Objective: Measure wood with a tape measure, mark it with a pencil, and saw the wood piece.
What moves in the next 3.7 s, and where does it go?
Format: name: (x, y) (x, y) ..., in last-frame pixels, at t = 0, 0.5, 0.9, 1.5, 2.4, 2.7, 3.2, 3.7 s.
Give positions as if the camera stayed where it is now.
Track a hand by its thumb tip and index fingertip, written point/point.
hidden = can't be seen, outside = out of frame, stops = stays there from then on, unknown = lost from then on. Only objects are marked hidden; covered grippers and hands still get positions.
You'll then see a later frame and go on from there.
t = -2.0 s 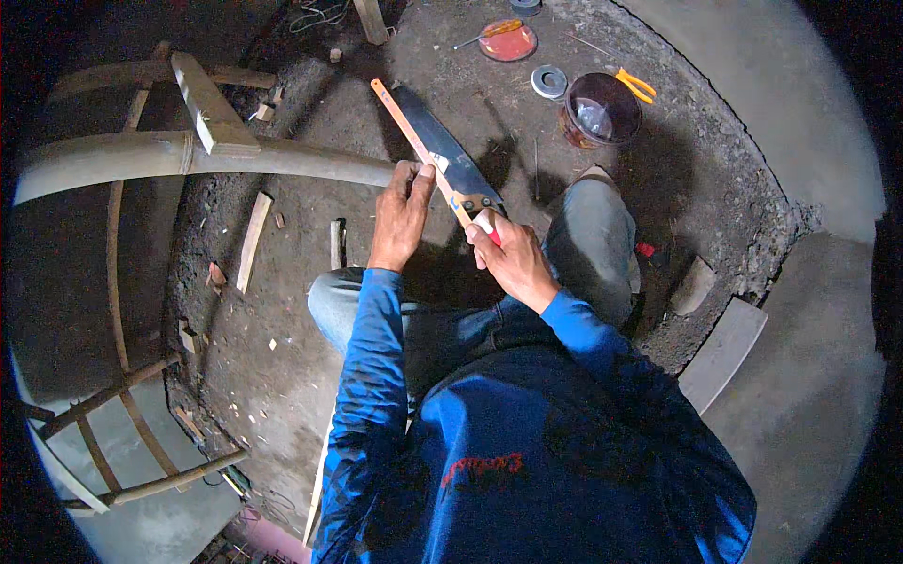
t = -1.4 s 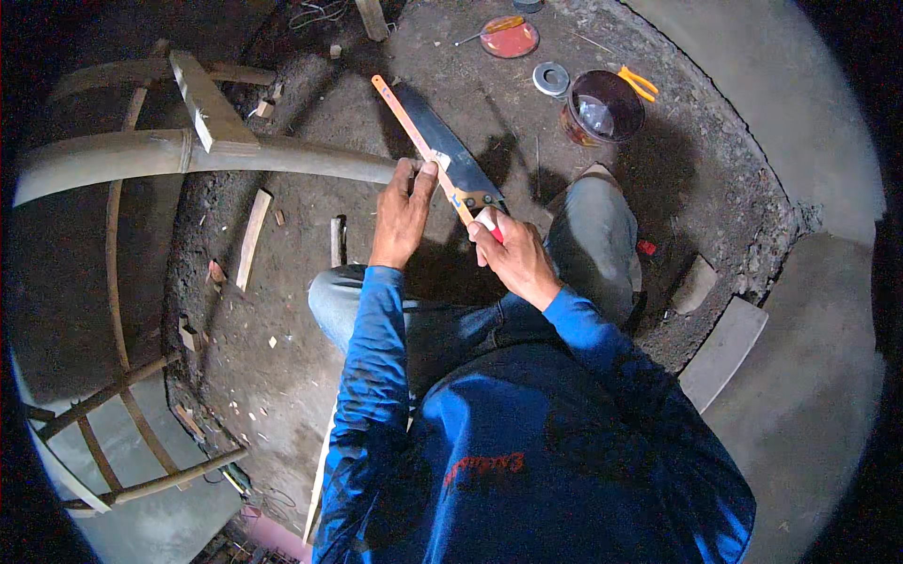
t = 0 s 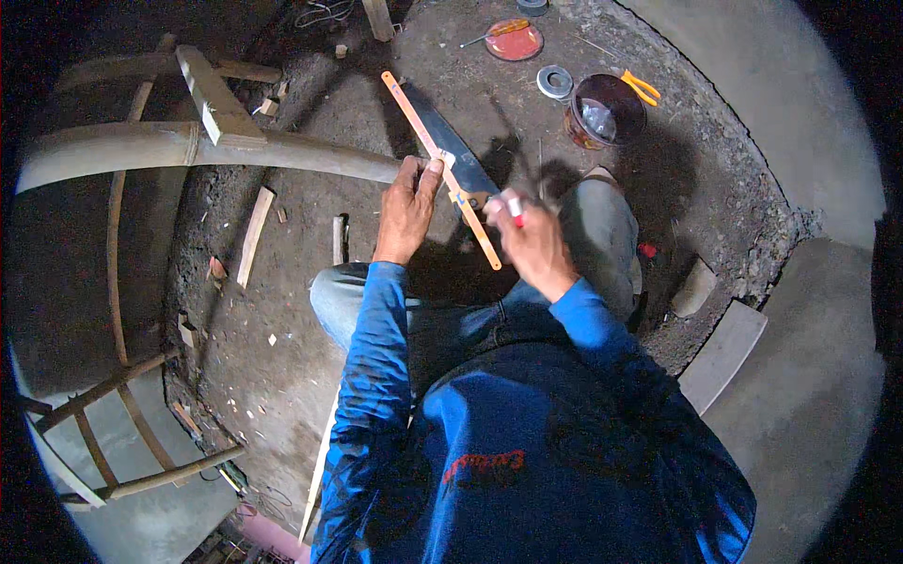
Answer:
orange hacksaw blade: (446, 169) (447, 168) (446, 169) (445, 171) (444, 173) (443, 176) (655, 121) hidden
red and white marking pencil: (515, 213) (494, 168) (484, 170) (492, 195) (494, 191) (498, 198) (667, 188) hidden
long white wood trim strip: (330, 423) (334, 418) (334, 415) (333, 415) (335, 412) (336, 406) (395, 237) (386, 252)
left hand: (436, 162)/(428, 175) (438, 163)/(428, 175) (441, 163)/(430, 178) (440, 165)/(430, 175) (441, 163)/(431, 175) (439, 161)/(432, 176) (432, 180)/(433, 164) (428, 189)/(428, 182)
right hand: (497, 205)/(499, 212) (475, 159)/(473, 151) (466, 162)/(462, 152) (477, 184)/(477, 176) (482, 179)/(479, 176) (478, 195)/(482, 198) (648, 165)/(631, 168) (663, 282)/(668, 286)

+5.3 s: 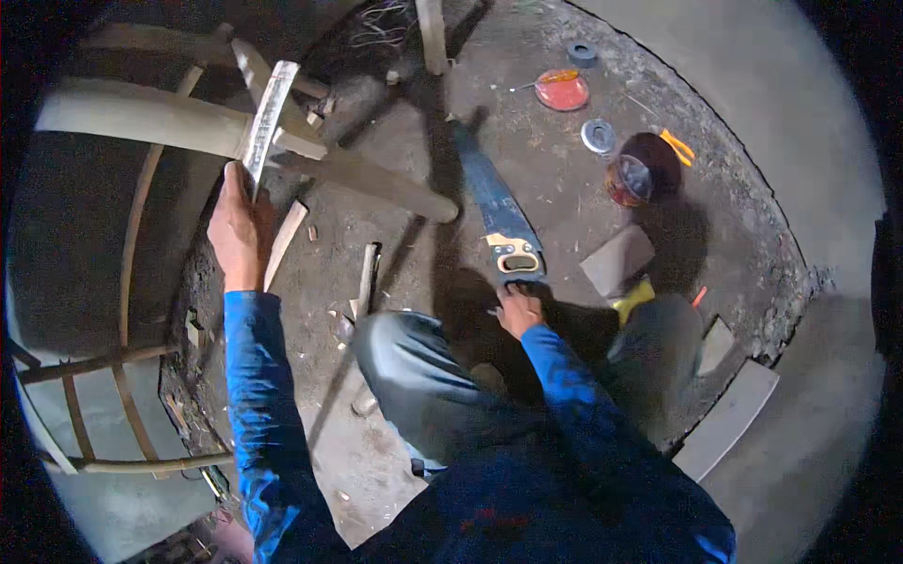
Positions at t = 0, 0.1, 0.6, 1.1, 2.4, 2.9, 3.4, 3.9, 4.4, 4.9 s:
hand saw with wooden handle: (497, 204) (489, 199) (453, 154) outside (261, 200) (277, 196) (283, 176) (273, 155) (312, 195) (248, 120)
long white wood trim strip: (260, 147) (229, 334) (210, 367) (210, 270) (331, 91) (327, 90) (330, 93) stops
left hand: (255, 192)/(232, 165) (269, 192)/(245, 169) (255, 172)/(244, 165) (299, 110)/(295, 99) (332, 119)/(314, 92) (330, 104)/(316, 84) (332, 113)/(317, 93) (331, 122)/(317, 99) (334, 111)/(321, 84) (331, 117)/(323, 96)
right hand: (501, 305)/(503, 293) (510, 294)/(513, 272) (516, 285)/(514, 263) (558, 349)/(572, 349) (436, 483)/(445, 471) (441, 496)/(448, 476) (438, 478)/(450, 468) (415, 467)/(431, 440) (455, 497)/(475, 471) (416, 427)/(446, 409)

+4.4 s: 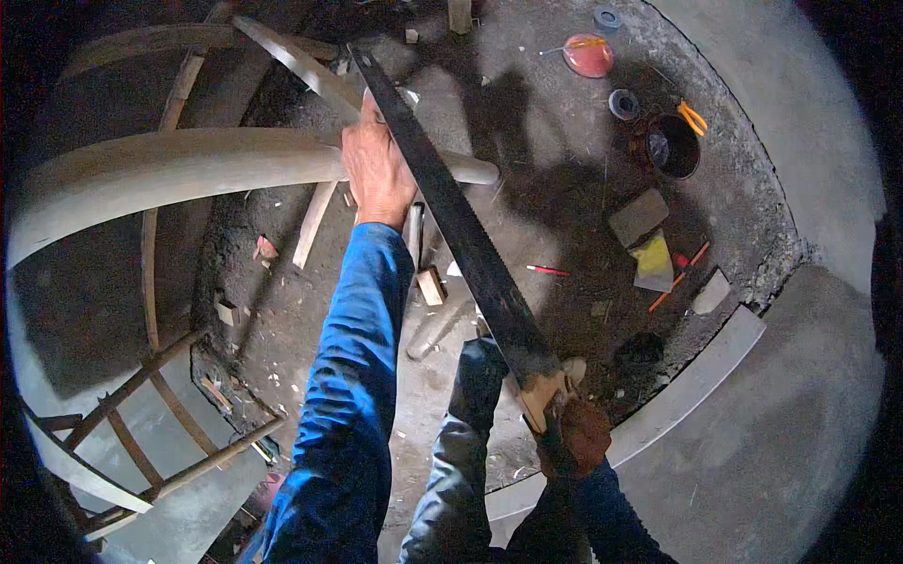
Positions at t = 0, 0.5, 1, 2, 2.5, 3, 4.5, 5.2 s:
hand saw with wooden handle: (470, 251) (453, 227) (448, 222) (521, 229) (532, 242) (537, 244) (542, 218) (458, 247)
long white wood trim strip: (409, 99) (404, 99) (406, 103) (410, 112) (421, 99) (422, 99) (344, 325) (397, 82)
left hand: (416, 123)/(391, 90) (408, 126)/(389, 100) (406, 126)/(392, 100) (426, 145)/(394, 108) (427, 131)/(396, 100) (424, 134)/(404, 115) (420, 118)/(418, 105) (405, 136)/(385, 110)
right hand: (546, 425)/(557, 405) (524, 384)/(543, 367) (510, 395)/(524, 378) (553, 382)/(566, 379) (544, 383)/(564, 377) (537, 386)/(573, 378) (542, 359)/(568, 350) (507, 410)/(514, 387)

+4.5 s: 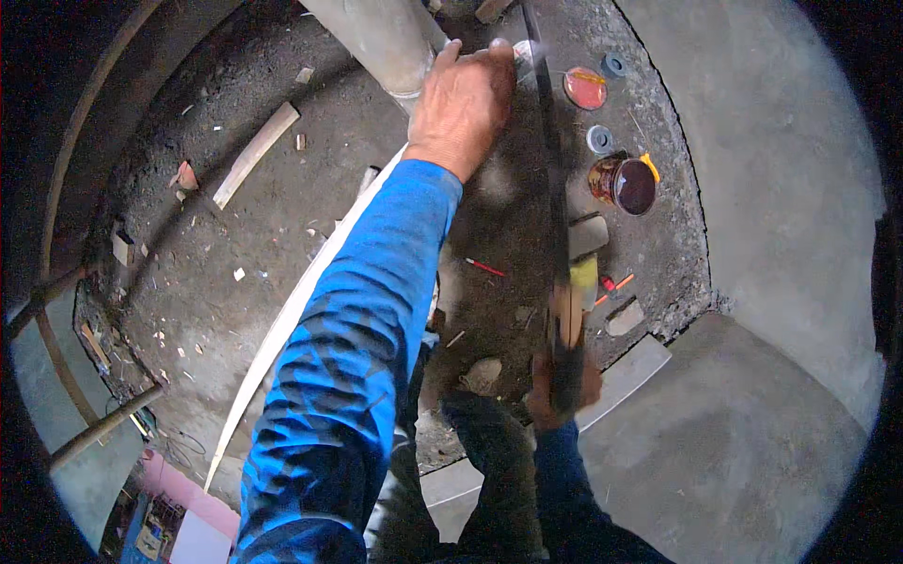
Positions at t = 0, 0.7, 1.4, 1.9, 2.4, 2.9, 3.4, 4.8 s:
hand saw with wooden handle: (557, 211) (479, 214) (510, 182) (496, 181) (498, 231) (483, 196) (499, 160) (580, 278)
long white wood trim strip: (313, 275) (488, 33) (490, 37) (487, 38) (497, 42) (476, 34) (481, 33) (354, 218)
left hand: (501, 76)/(505, 64) (465, 85)/(460, 51) (466, 79)/(456, 59) (473, 83)/(456, 69) (478, 79)/(468, 61) (453, 73)/(447, 57) (466, 84)/(454, 64) (463, 59)/(474, 68)
right hand: (532, 345)/(555, 340) (489, 397)/(505, 372) (506, 364)/(535, 331) (506, 355)/(527, 329) (521, 394)/(532, 373) (517, 368)/(521, 348) (512, 349)/(520, 326) (573, 437)/(582, 437)

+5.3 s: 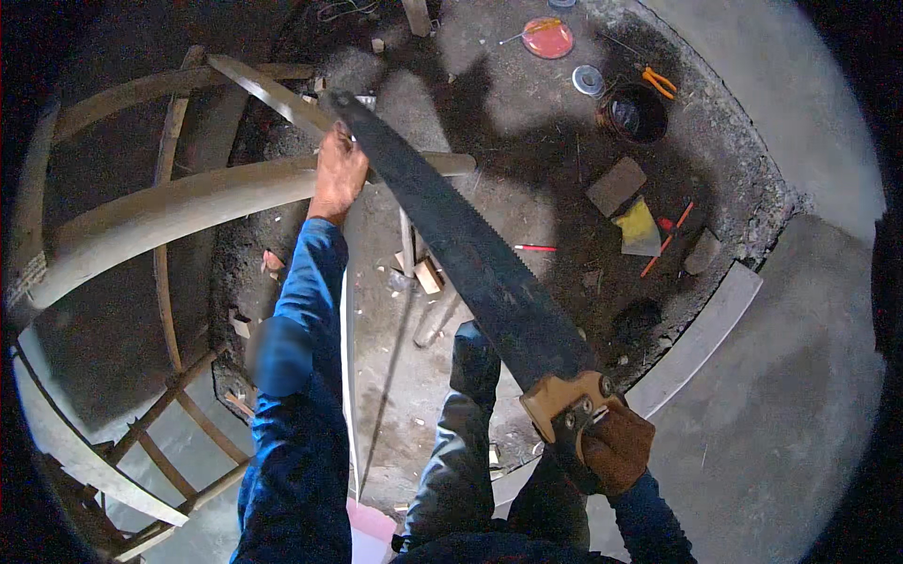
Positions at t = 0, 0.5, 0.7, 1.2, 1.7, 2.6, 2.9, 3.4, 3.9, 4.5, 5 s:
hand saw with wooden handle: (487, 275) (492, 269) (496, 264) (439, 234) (437, 219) (444, 224) (464, 236) (440, 219) (418, 217) (413, 170) (624, 238)
long white wood trim strip: (346, 303) (372, 102) (372, 101) (359, 102) (364, 102) (375, 103) (376, 105) (378, 108) (380, 111) (366, 180) (358, 243)
left hand: (366, 132)/(367, 114) (380, 130)/(375, 131) (379, 131)/(372, 131) (361, 147)/(359, 130) (365, 136)/(364, 128) (384, 146)/(377, 132) (386, 140)/(378, 132) (373, 147)/(367, 136) (392, 159)/(384, 140) (383, 143)/(379, 136) (420, 145)/(384, 134)
right hand: (571, 452)/(577, 444) (593, 449)/(599, 440) (586, 440)/(587, 434) (528, 380)/(515, 365) (522, 371)/(505, 352) (542, 394)/(535, 379) (566, 426)/(569, 406) (530, 385)/(528, 361) (511, 376)/(500, 359) (492, 315)/(495, 290) (634, 336)/(644, 334)

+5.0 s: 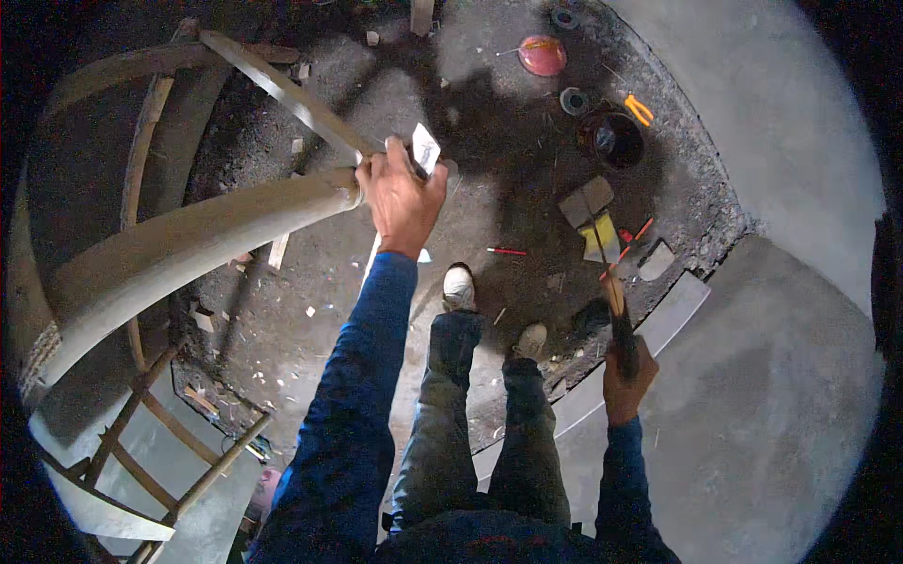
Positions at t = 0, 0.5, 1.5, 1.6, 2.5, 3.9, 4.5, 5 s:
red and white marking pencil: (506, 251) (506, 251) (506, 251) (506, 251) (506, 251) (502, 248) (619, 255) (622, 231)
hand saw with wooden handle: (607, 265) (599, 388) (626, 380) (624, 378) (556, 346) (432, 349) (437, 339) (436, 325)
long white wood trim strip: (372, 257) (375, 252) (357, 309) (355, 311) (335, 281) stops
left hand: (439, 166)/(406, 151) (448, 164)/(412, 129) (374, 126)/(365, 113) (375, 125)/(364, 113) (473, 343)/(460, 327) (458, 423)/(442, 413) (453, 416)/(443, 413) (457, 410)/(452, 404)
right hand: (610, 345)/(618, 343) (596, 425)/(601, 429) (621, 417)/(627, 419) (624, 416)/(630, 418) (547, 401)/(560, 372) (501, 255)/(501, 242) (611, 256)/(618, 252) (618, 240)/(624, 234)

